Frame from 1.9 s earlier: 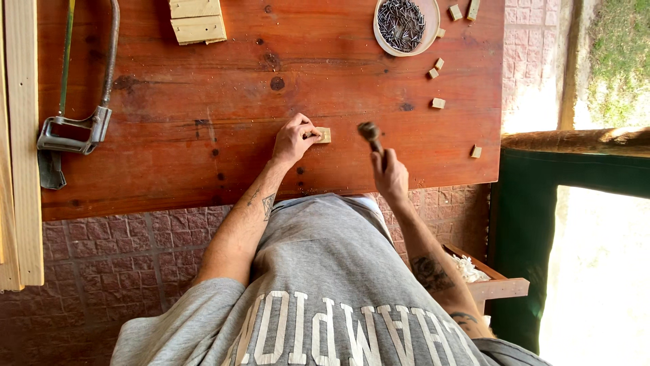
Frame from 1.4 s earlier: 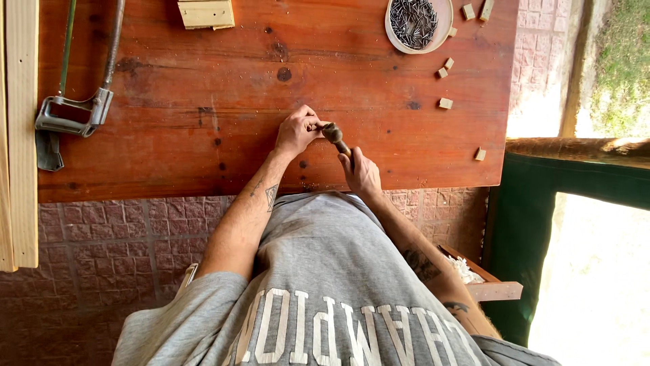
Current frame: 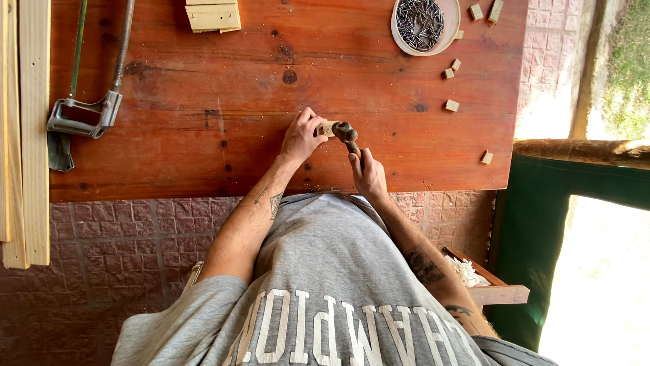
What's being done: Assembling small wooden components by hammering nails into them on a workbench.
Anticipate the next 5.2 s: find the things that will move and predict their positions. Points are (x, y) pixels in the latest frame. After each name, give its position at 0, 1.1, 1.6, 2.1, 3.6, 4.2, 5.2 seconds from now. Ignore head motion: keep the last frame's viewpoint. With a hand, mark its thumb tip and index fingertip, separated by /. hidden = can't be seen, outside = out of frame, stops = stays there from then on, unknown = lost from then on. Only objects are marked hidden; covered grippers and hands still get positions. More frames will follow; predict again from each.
ball-peen hammer with yellow handle: (352, 146) (389, 145) (394, 149) (397, 155) stops
nailed wooden block assembly: (327, 129) (320, 128) (319, 124) (336, 132) outside outside outside
left hand: (326, 139)/(323, 125) (318, 140)/(315, 122) (320, 136)/(314, 116) (336, 139)/(334, 123) (277, 98)/(267, 79) (279, 98)/(269, 78) (282, 103)/(273, 84)
right hand: (351, 154)/(357, 160) (383, 153)/(393, 158) (389, 158)/(403, 157) (348, 132)/(349, 125) outside outside (417, 132)/(401, 138)

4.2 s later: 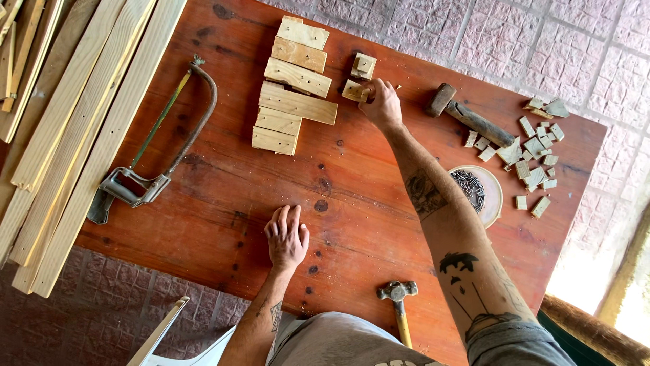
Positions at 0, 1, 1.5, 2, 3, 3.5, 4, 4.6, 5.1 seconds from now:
wedge-shaped wood scrap: hidden (517, 159) (517, 159) (517, 159) (531, 180) (484, 303) (476, 351) (465, 354) (506, 253)
left hand: (302, 225)/(299, 207) (303, 233)/(300, 216) (359, 267)/(367, 244) (380, 270)/(382, 243) (381, 270)/(382, 240) (475, 293)/(469, 290) (487, 338)/(483, 345) (480, 349)/(471, 357) (382, 270)/(375, 243)
right hand: (360, 106)/(366, 86) (422, 318)/(405, 312) (497, 332)/(470, 330) (533, 252)/(525, 256) (515, 185)/(548, 162) (477, 309)/(492, 285) (490, 324)/(481, 340) (477, 320)/(462, 337) (512, 257)/(499, 260)

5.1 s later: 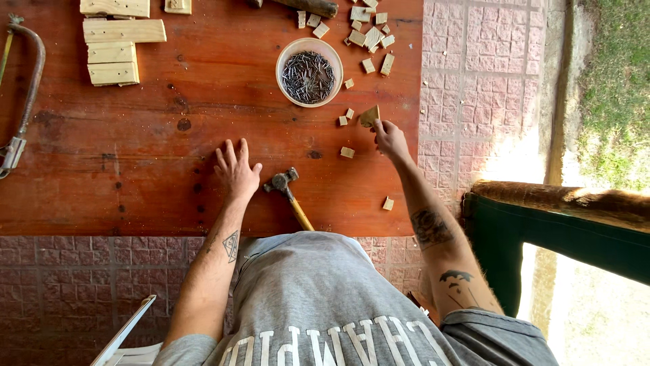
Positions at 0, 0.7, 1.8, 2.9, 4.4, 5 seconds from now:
flat rectangular wood block: (373, 38) (373, 38) (255, 159) (250, 162) (249, 164) (256, 160)
narrow oblong wood block: (387, 64) (387, 64) (387, 64) (387, 64) (392, 71) (380, 79)
left hand: (260, 166)/(244, 142) (266, 173)/(247, 138) (257, 157)/(253, 154) (250, 160)/(249, 156) (250, 166)/(248, 161) (257, 163)/(254, 157)
right hand: (375, 118)/(373, 130) (370, 53)/(377, 28) (364, 112)/(363, 102) (369, 160)/(375, 151) (386, 84)/(395, 73) (381, 40)/(380, 33)

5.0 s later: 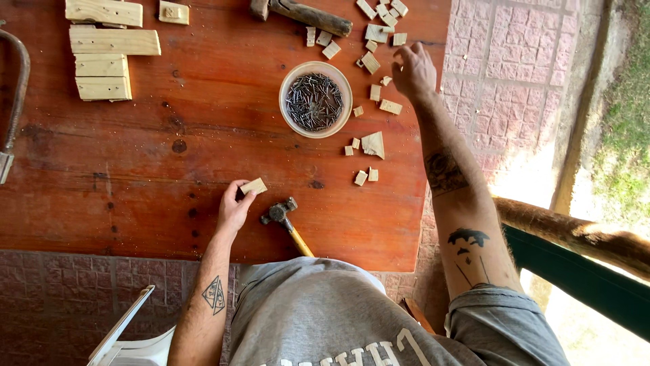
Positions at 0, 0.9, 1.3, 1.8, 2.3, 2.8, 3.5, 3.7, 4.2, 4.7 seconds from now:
flat rectangular wood block: (253, 187) (257, 185) (257, 185) (257, 185) (252, 185) (219, 188) (210, 186) (207, 186) stops
small thin wood piece: (324, 38) (324, 38) (324, 38) (328, 41) (316, 127) (272, 230) (214, 182) stops
left hand: (253, 192)/(250, 185) (257, 190)/(255, 180) (257, 191)/(254, 181) (256, 190)/(255, 180) (248, 189)/(248, 178) (213, 191)/(214, 178) (207, 190)/(207, 177) (205, 190)/(206, 177) (202, 190)/(202, 179) (204, 192)/(202, 182)
right hand: (396, 64)/(395, 56) outside (362, 14)/(359, 13) (336, 41)/(330, 36) (314, 127)/(317, 123) (270, 234)/(273, 224) (218, 183)/(221, 177) (212, 183)/(218, 177) (215, 191)/(214, 177) (216, 192)/(215, 180)

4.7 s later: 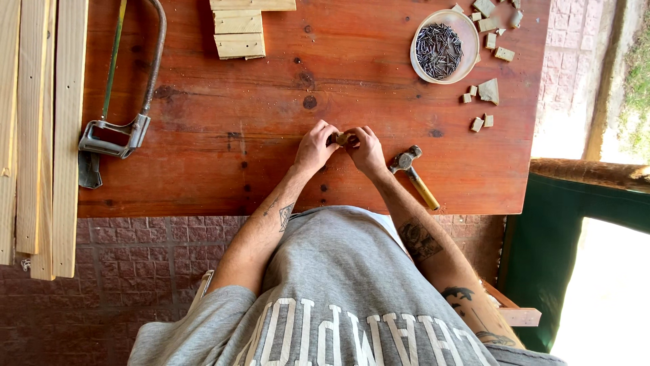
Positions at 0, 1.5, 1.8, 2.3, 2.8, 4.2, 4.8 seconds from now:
right hand: (345, 146)/(346, 133) (450, 63)/(451, 58) (439, 48)/(441, 46) (429, 48)/(433, 48) (432, 52)/(437, 52) (348, 142)/(347, 137) (347, 143)/(348, 139)

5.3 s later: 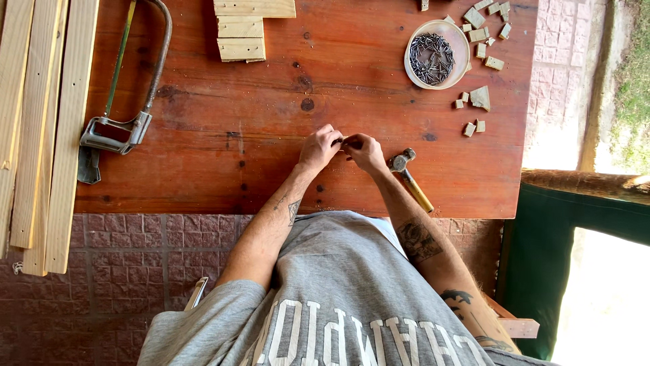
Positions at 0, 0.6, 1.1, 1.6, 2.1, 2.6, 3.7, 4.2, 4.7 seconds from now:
ball-peen hammer with yellow handle: (410, 180) (410, 180) (410, 180) (410, 180) (401, 160) (361, 153) (361, 154) (359, 154) (367, 151)
right hand: (343, 147)/(344, 141) (345, 139)/(346, 138) (343, 141)/(346, 140) (419, 164)/(423, 169) (392, 162)/(401, 175) (359, 159)/(367, 176) (358, 159)/(365, 176) (356, 160)/(364, 173) (365, 158)/(366, 173)

